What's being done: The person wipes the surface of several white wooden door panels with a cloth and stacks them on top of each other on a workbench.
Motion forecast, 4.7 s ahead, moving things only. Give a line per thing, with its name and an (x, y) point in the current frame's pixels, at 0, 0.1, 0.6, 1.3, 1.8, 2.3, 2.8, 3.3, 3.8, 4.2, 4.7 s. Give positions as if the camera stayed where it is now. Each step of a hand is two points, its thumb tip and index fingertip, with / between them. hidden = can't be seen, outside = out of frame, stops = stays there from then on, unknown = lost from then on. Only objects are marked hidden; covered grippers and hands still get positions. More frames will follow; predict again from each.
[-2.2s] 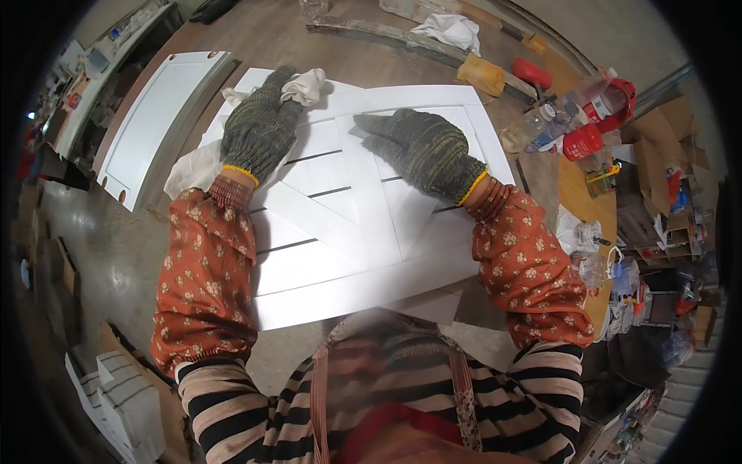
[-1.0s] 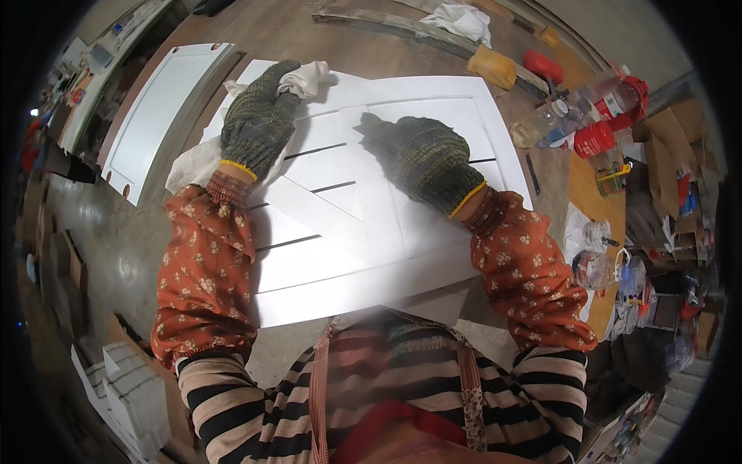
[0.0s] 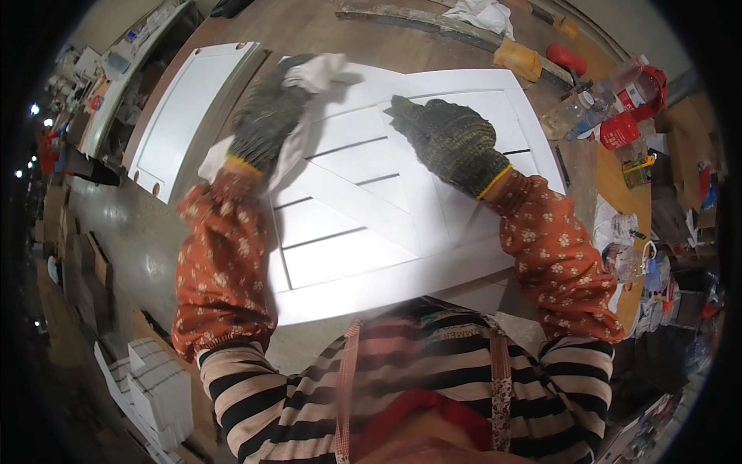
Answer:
white door panel with slots and diagonal braces: (408, 180) (407, 178) (393, 182) (368, 152) (397, 139) (393, 152) (394, 153) (397, 146) (397, 146) (394, 139) (404, 135)
off-white wiping cloth: (290, 102) (256, 111) (278, 127) (244, 179) (290, 276) (309, 240) (317, 240) (318, 239) (311, 238) (309, 236) (315, 300)
thin metal scraper blade: (392, 111) (394, 114) (405, 116) (400, 95) (421, 106) (365, 133) (349, 139) (358, 144) (358, 140) (359, 128) (507, 129)
left hand: (309, 84)/(316, 62) (276, 82)/(279, 63) (291, 133)/(281, 93) (267, 178)/(240, 152) (279, 277)/(269, 240) (329, 253)/(294, 212) (319, 259)/(296, 214) (325, 262)/(299, 219) (313, 245)/(299, 213) (312, 240)/(297, 224) (303, 282)/(317, 271)
right hand: (408, 132)/(405, 115) (410, 136)/(406, 120) (425, 136)/(410, 115) (413, 119)/(404, 98) (430, 130)/(422, 108) (380, 154)/(364, 138) (368, 154)/(366, 140) (374, 158)/(370, 146) (366, 153)/(370, 144) (377, 136)/(369, 127) (521, 152)/(510, 128)

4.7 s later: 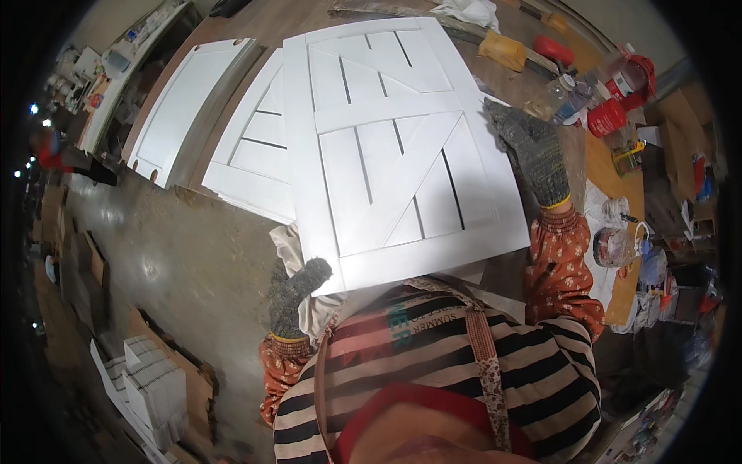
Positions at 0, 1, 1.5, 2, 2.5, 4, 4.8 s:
white door panel with slots and diagonal braces: (388, 118) (402, 125) stops
off-white wiping cloth: (304, 284) (320, 283) (232, 229) (311, 135) stops
thin metal scraper blade: (486, 107) (503, 111) (443, 106) (417, 108) (406, 106) (412, 113) (389, 153)
left hand: (292, 265)/(306, 255) (340, 276)/(336, 247) (241, 214)/(244, 216) (341, 149)/(295, 116) (338, 151)/(303, 116) stops
right hand: (500, 127)/(488, 106) (513, 132)/(504, 118) (455, 125)/(441, 110) (432, 121)/(423, 103) (423, 118)/(421, 108) (420, 127)/(424, 119) (414, 163)/(394, 147)

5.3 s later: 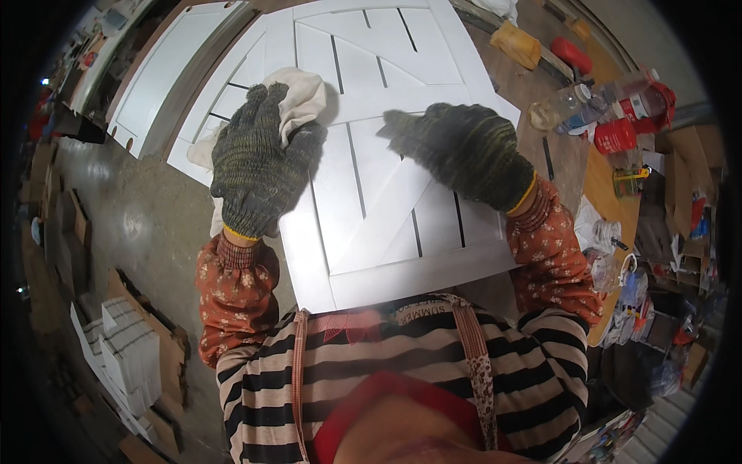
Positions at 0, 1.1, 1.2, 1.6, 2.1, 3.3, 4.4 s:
off-white wiping cloth: (282, 114) (323, 92) (366, 102) (263, 81) (254, 96) (232, 136) (240, 134)
thin metal scraper blade: (385, 131) (477, 158) (477, 156) (544, 184) (544, 243) hidden hidden
small gray sanding pad: hidden hidden hidden hidden (503, 202) (385, 143) (388, 183)
left hand: (313, 130)/(281, 93) (345, 113)/(368, 78) (383, 125)/(416, 93) (248, 91)/(251, 63) (262, 103)/(254, 83) (320, 124)/(285, 81) (321, 112)/(295, 77)
right hand: (412, 148)/(392, 138) (479, 189)/(475, 161) (479, 187)/(476, 158) (531, 204)/(538, 185) (510, 211)/(522, 194) (395, 168)/(379, 138) (391, 194)/(387, 157)

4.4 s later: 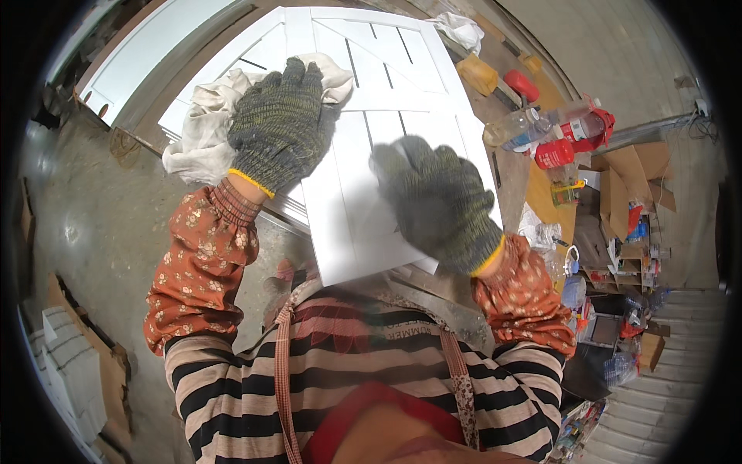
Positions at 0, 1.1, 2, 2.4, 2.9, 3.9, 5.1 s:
off-white wiping cloth: (243, 110) (243, 111) (244, 114) (246, 112) (258, 108) (273, 97) (231, 99)
small gray sanding pad: (385, 168) (410, 183) (385, 184) (389, 172) (427, 125) (425, 131) (333, 141)
left hand: (327, 103)/(308, 68) (319, 109)/(316, 74) (332, 116)/(331, 80) (332, 115)/(332, 78) (335, 117)/(339, 77) (319, 113)/(323, 79) (280, 105)/(279, 75)
right hand: (387, 177)/(386, 146) (414, 203)/(415, 178) (383, 202)/(384, 170) (392, 193)/(392, 163) (415, 147)/(428, 121) (437, 152)/(421, 123) (361, 144)/(330, 144)

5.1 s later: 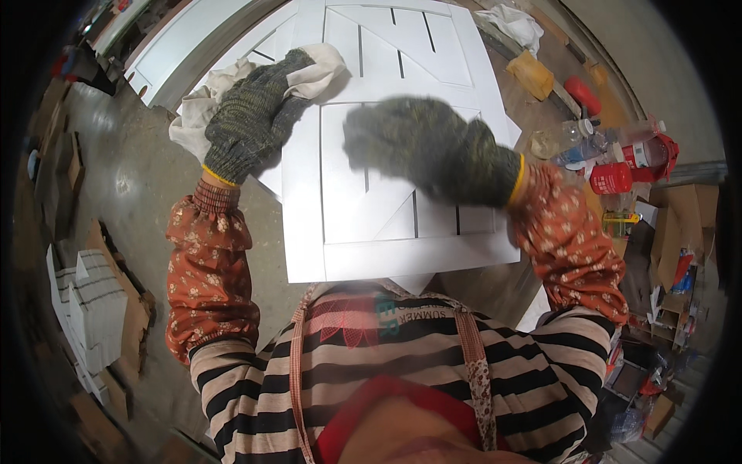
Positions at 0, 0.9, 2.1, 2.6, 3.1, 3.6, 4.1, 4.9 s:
off-white wiping cloth: (249, 93) (257, 95) (269, 93) (285, 89) (283, 89) (271, 93) (265, 94) (262, 97)
small gray sanding pad: (357, 145) (403, 94) hidden hidden hidden hidden hidden hidden
left hand: (303, 100)/(304, 67) (315, 102)/(316, 69) (327, 106)/(329, 71) (318, 105)/(325, 68) (314, 106)/(313, 72) (324, 105)/(327, 69) stops
right hand: (389, 151)/(353, 148) (430, 113)/(406, 90) (371, 180)/(384, 166) (387, 163)/(407, 164) (397, 156)/(412, 139) (430, 192)/(438, 167) (437, 194)/(439, 174) (403, 169)/(410, 150)

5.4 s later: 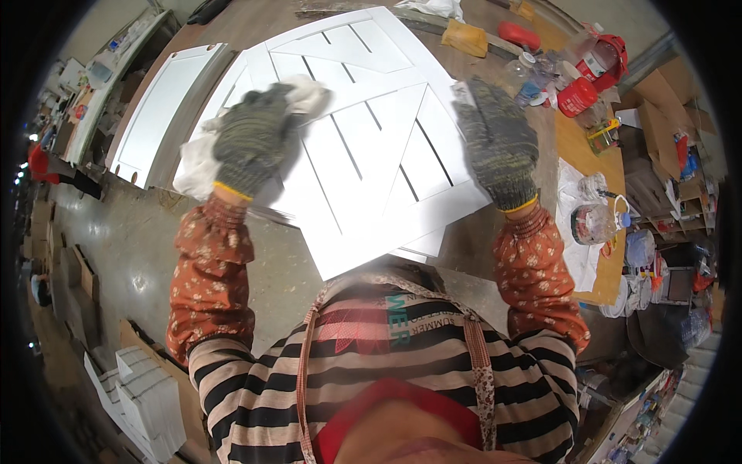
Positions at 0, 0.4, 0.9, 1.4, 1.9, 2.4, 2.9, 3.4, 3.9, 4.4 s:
white door panel with slots and diagonal braces: (365, 107) (356, 114) (356, 114) (355, 113) (346, 109) (349, 106) (338, 107) (342, 109) (363, 103) (358, 106)
off-white wiping cloth: (249, 130) (279, 195) (300, 260) (273, 298) (341, 290) (348, 288) (330, 289) (350, 285) (297, 174) (268, 260)
small gray sanding pad: (461, 95) (455, 104) (453, 102) (421, 119) (361, 145) (407, 106) (363, 153) (448, 108) (478, 113) (479, 111)
left hand: (308, 123)/(303, 102) (267, 198)/(282, 175) (301, 218)/(306, 174) (271, 282)/(268, 259) (294, 265)/(299, 249) (310, 250)/(315, 238) (285, 253)/(292, 238) (311, 259)/(301, 235) (355, 218)/(351, 151) (267, 253)/(294, 225)
right hand: (459, 122)/(454, 92) (454, 123)/(462, 94) (454, 121)/(462, 93) (433, 127)/(423, 97) (385, 156)/(362, 128) (433, 127)/(390, 112) (398, 164)/(374, 159) (465, 116)/(445, 101) (481, 127)/(482, 103) (484, 127)/(486, 98)

